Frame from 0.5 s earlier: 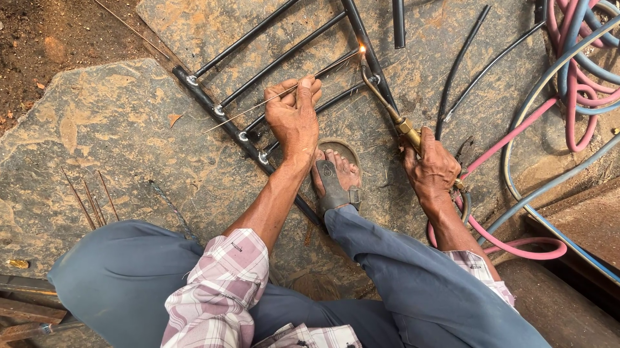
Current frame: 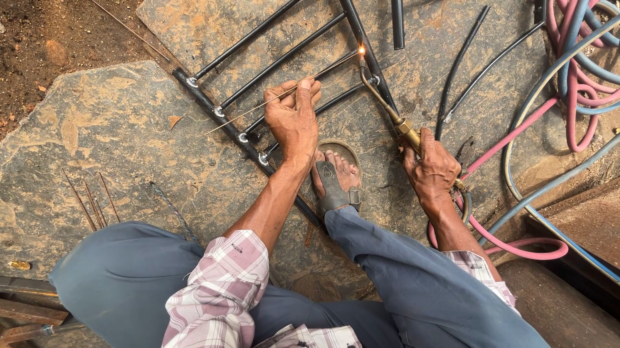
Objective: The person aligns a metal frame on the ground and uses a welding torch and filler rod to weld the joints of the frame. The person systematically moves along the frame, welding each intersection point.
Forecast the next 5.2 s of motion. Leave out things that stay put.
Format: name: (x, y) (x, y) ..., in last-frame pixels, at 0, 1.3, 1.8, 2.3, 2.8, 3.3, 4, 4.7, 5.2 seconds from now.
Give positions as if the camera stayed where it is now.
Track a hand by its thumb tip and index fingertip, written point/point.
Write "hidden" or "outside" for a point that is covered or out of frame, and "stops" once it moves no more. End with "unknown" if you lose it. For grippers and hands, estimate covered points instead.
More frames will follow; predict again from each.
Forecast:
brass gas welding torch: (405, 129) (405, 128) (404, 128) (405, 129) (405, 128) (405, 128) (404, 112) (402, 96) (402, 98)
thin metal filler rod: (282, 94) (282, 94) (282, 94) (284, 95) (285, 94) (272, 96) (273, 73) stops
left hand: (306, 83)/(296, 83) (307, 83)/(297, 83) (308, 83)/(299, 83) (309, 82)/(300, 83) (309, 81)/(299, 83) (298, 78)/(290, 80) (296, 57)/(288, 57) stops
right hand: (407, 145)/(423, 127) (407, 143)/(423, 127) (407, 145)/(422, 128) (405, 144)/(421, 127) (406, 145)/(422, 128) (406, 142)/(422, 127) (404, 127)/(422, 111) (404, 113)/(422, 97) (404, 113)/(421, 98)

